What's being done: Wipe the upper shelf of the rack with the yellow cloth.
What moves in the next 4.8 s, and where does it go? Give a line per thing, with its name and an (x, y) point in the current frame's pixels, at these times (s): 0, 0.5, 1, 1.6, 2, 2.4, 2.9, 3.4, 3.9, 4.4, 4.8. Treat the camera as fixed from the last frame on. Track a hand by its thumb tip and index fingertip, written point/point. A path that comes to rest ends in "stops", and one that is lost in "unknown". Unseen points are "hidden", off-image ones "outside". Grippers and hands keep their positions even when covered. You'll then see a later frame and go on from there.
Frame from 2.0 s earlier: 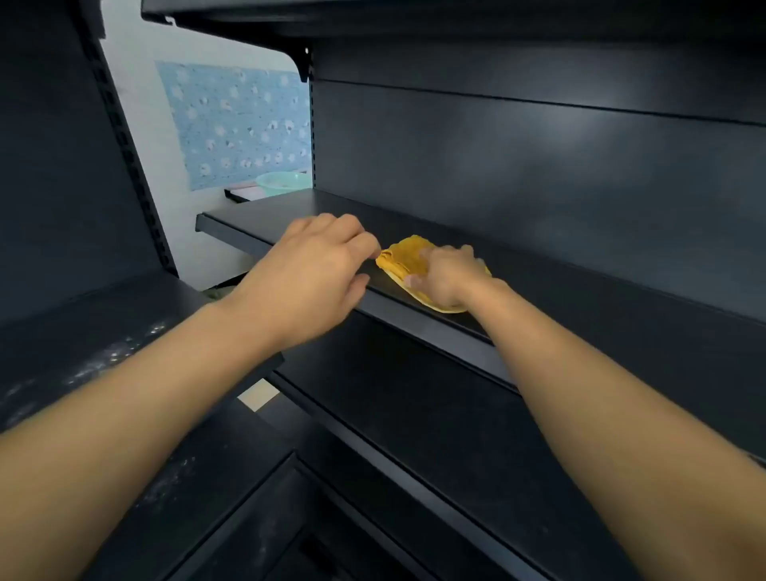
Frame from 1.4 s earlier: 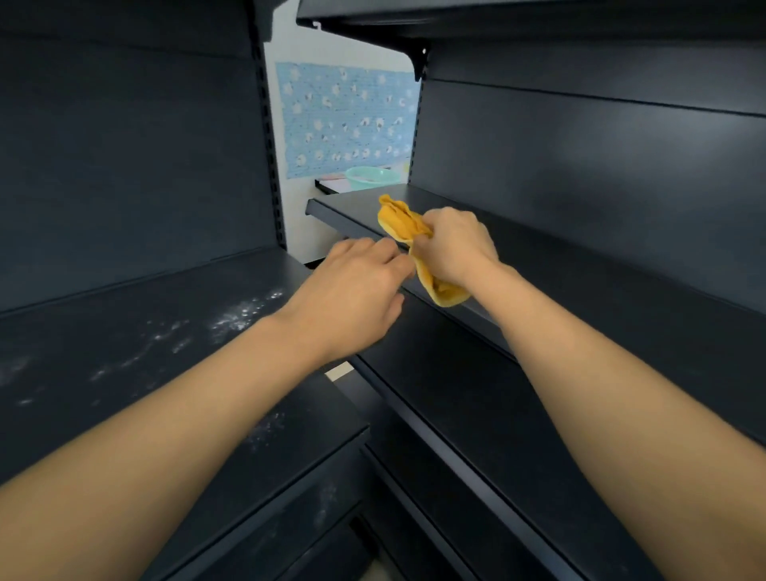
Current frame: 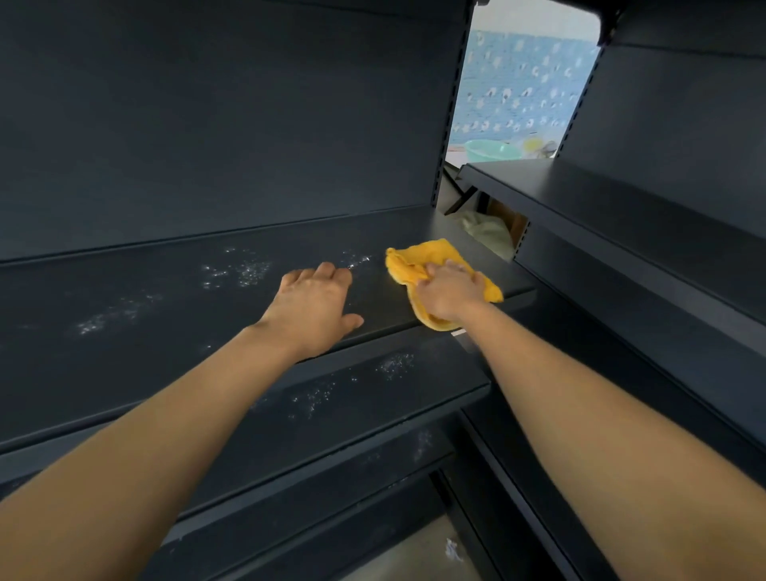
yellow cloth: (439, 281) (360, 284) (453, 269) (398, 240) (365, 247) (354, 260) (337, 289) (322, 299) (238, 317) (350, 276) (328, 250)
left hand: (364, 314)/(348, 279) (323, 326)/(307, 293) (392, 293)/(377, 266) (365, 268)/(348, 244) (343, 284)/(323, 259) (286, 317)/(250, 285) (268, 331)/(236, 306) (233, 344)/(200, 303) (177, 356)/(152, 319) (264, 310)/(245, 271) (258, 283)/(236, 250)
right hand: (421, 277)/(431, 263) (335, 280)/(345, 265) (437, 267)/(448, 251) (377, 229)/(377, 224) (350, 242)/(349, 232) (328, 255)/(337, 243) (309, 287)/(323, 266) (299, 300)/(311, 275) (207, 323)/(226, 291) (325, 273)/(343, 255) (303, 250)/(315, 230)

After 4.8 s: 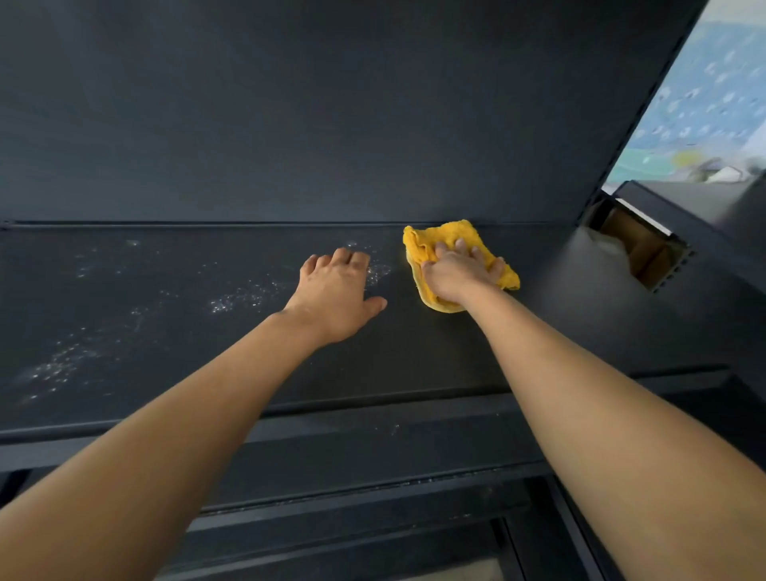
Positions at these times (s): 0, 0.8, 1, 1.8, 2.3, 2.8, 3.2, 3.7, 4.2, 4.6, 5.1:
yellow cloth: (455, 264) (339, 287) (392, 301) (307, 301) (303, 258) (214, 262) (270, 294) (121, 308) (220, 325) (69, 333) (164, 317)
left hand: (385, 294)/(366, 251) (295, 329)/(279, 281) (259, 349)/(250, 291) (193, 361)/(187, 301) (210, 313)/(191, 261) (147, 316)/(129, 269) (130, 349)/(128, 291) (5, 364)/(17, 300) outside/(3, 324) outside outside
right hand: (429, 260)/(442, 238) (314, 285)/(316, 264) (369, 296)/(377, 276) (275, 295)/(301, 270) (276, 262)/(291, 236) (194, 261)/(192, 245) (241, 288)/(260, 281) (68, 312)/(106, 281) (185, 324)/(222, 293) (16, 342)/(71, 295) (121, 312)/(165, 274)

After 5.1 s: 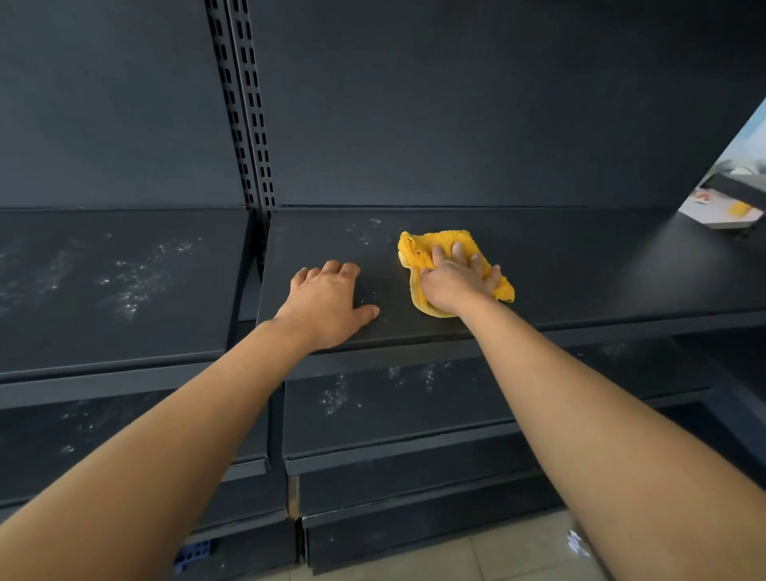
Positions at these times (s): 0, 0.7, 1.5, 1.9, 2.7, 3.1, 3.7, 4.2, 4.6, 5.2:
yellow cloth: (450, 272) (397, 227) (401, 271) (358, 283) (357, 234) (322, 229) (334, 276) (291, 285) (226, 278) (212, 280)
left hand: (380, 303)/(357, 264) (344, 265)/(321, 233) (327, 309)/(313, 270) (293, 324)/(288, 288) (288, 270)/(277, 235) (274, 269)/(262, 237) (267, 292)/(267, 250) (176, 319)/(180, 272) (135, 327)/(133, 276) (91, 328)/(98, 274)
right hand: (427, 267)/(439, 242) (379, 224)/(382, 210) (384, 266)/(382, 249) (335, 282)/(345, 258) (338, 234)/(341, 214) (306, 231)/(294, 216) (311, 277)/(311, 257) (279, 284)/(277, 271) (201, 285)/(208, 262) (181, 267)/(212, 271)

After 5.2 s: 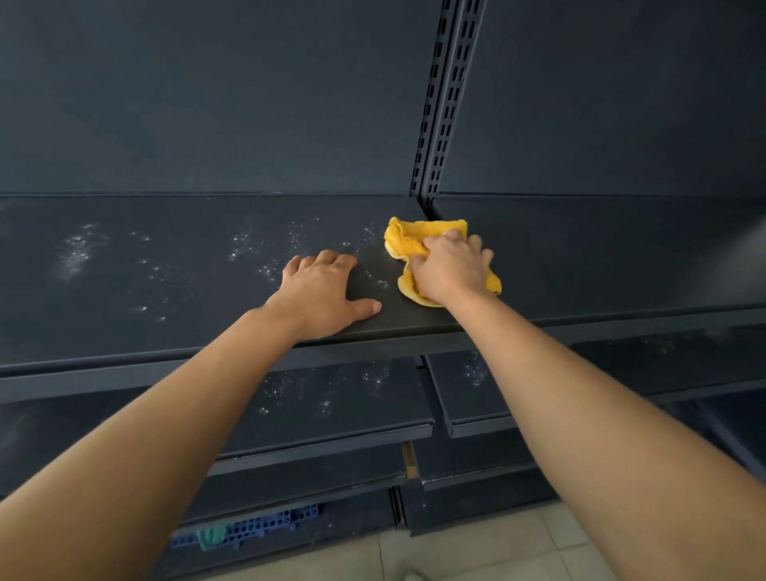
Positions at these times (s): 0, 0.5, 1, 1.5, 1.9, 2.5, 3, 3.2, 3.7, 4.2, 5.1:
yellow cloth: (438, 260) (424, 275) (421, 256) (398, 222) (337, 231) (391, 267) (372, 275) (351, 267) (245, 263) (317, 244) (172, 259)
left hand: (382, 299)/(357, 253) (382, 309)/(364, 255) (358, 288)/(336, 243) (347, 256)/(329, 218) (310, 255)/(295, 218) (295, 294)/(286, 247) (253, 305)/(248, 256) (241, 301)/(235, 253) (177, 301)/(173, 252) (210, 293)/(201, 242) (83, 299)/(84, 240)
right hand: (419, 248)/(427, 252) (404, 270)/(412, 267) (396, 249)/(409, 230) (376, 217)/(385, 203) (318, 224)/(309, 209) (367, 260)/(376, 238) (348, 271)/(362, 243) (324, 260)/(338, 232) (214, 262)/(222, 234) (283, 234)/(304, 212) (155, 247)/(125, 235)

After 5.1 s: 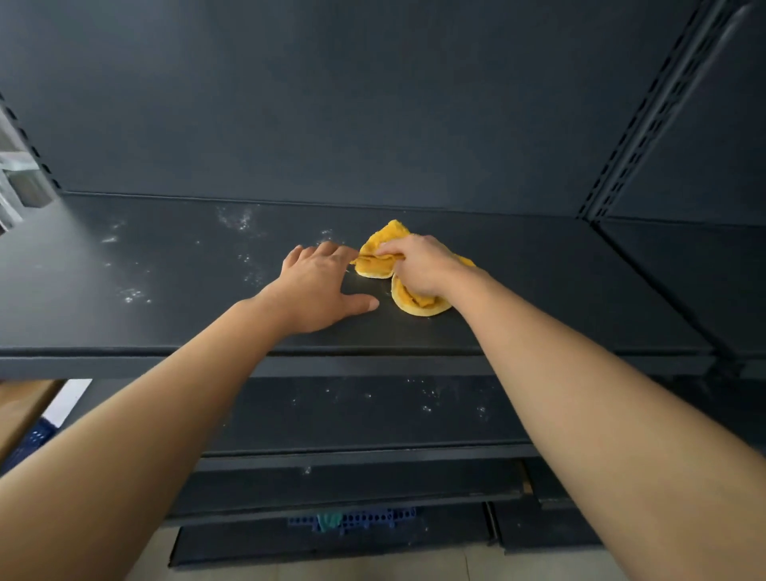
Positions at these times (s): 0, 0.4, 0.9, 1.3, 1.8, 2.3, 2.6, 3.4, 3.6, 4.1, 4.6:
yellow cloth: (413, 267) (435, 286) (418, 280) (452, 261) (398, 230) (332, 251) (384, 277) (321, 238) (312, 239) (278, 285) (292, 266)
left hand: (380, 297)/(362, 248) (359, 319)/(346, 266) (348, 310)/(336, 259) (366, 292)/(353, 250) (342, 271)/(325, 232) (280, 296)/(266, 254) (283, 314)/(277, 271) (229, 286)/(219, 251) (213, 290)/(202, 254) (216, 314)/(221, 271) (204, 286)/(207, 243)
right hand: (405, 256)/(373, 244) (412, 278)/(408, 257) (397, 274)/(395, 246) (434, 253)/(435, 229) (382, 228)/(373, 208) (325, 245)/(294, 231) (361, 275)/(359, 254) (300, 233)/(298, 211) (290, 236)/(285, 218) (256, 285)/(250, 252) (259, 268)/(279, 237)

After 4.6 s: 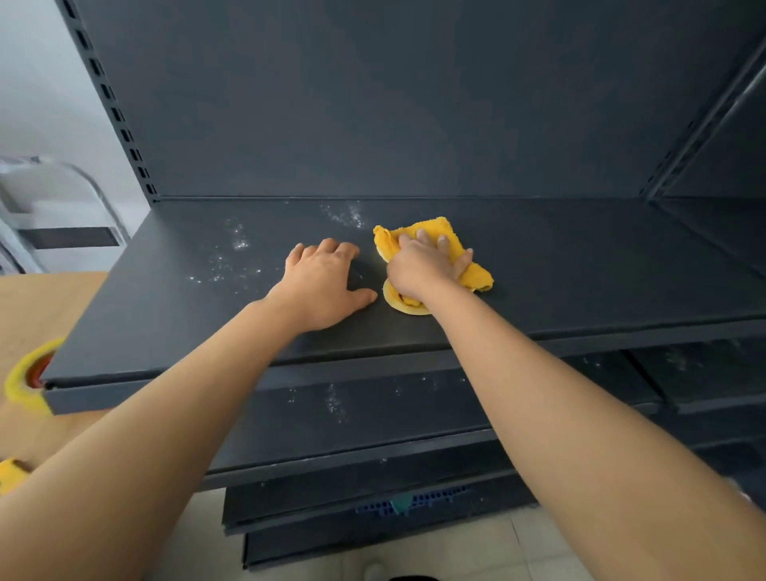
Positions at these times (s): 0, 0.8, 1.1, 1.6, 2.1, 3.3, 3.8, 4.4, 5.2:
yellow cloth: (426, 262) (349, 220) (343, 242) (401, 274) (315, 283) (227, 236) (298, 270) (210, 285) (196, 320)
left hand: (377, 288)/(358, 245) (329, 253)/(307, 221) (329, 263)/(307, 225) (328, 315)/(299, 265) (276, 322)/(247, 284) (211, 273)/(178, 236) (222, 315)/(197, 269) (150, 342)/(118, 297) (143, 369)/(120, 297)
right hand: (398, 266)/(404, 234) (332, 220)/(317, 204) (326, 235)/(290, 228) (383, 269)/(362, 253) (294, 287)/(276, 251) (223, 231)/(177, 221) (287, 264)/(258, 247) (187, 291)/(171, 261) (171, 325)/(132, 301)

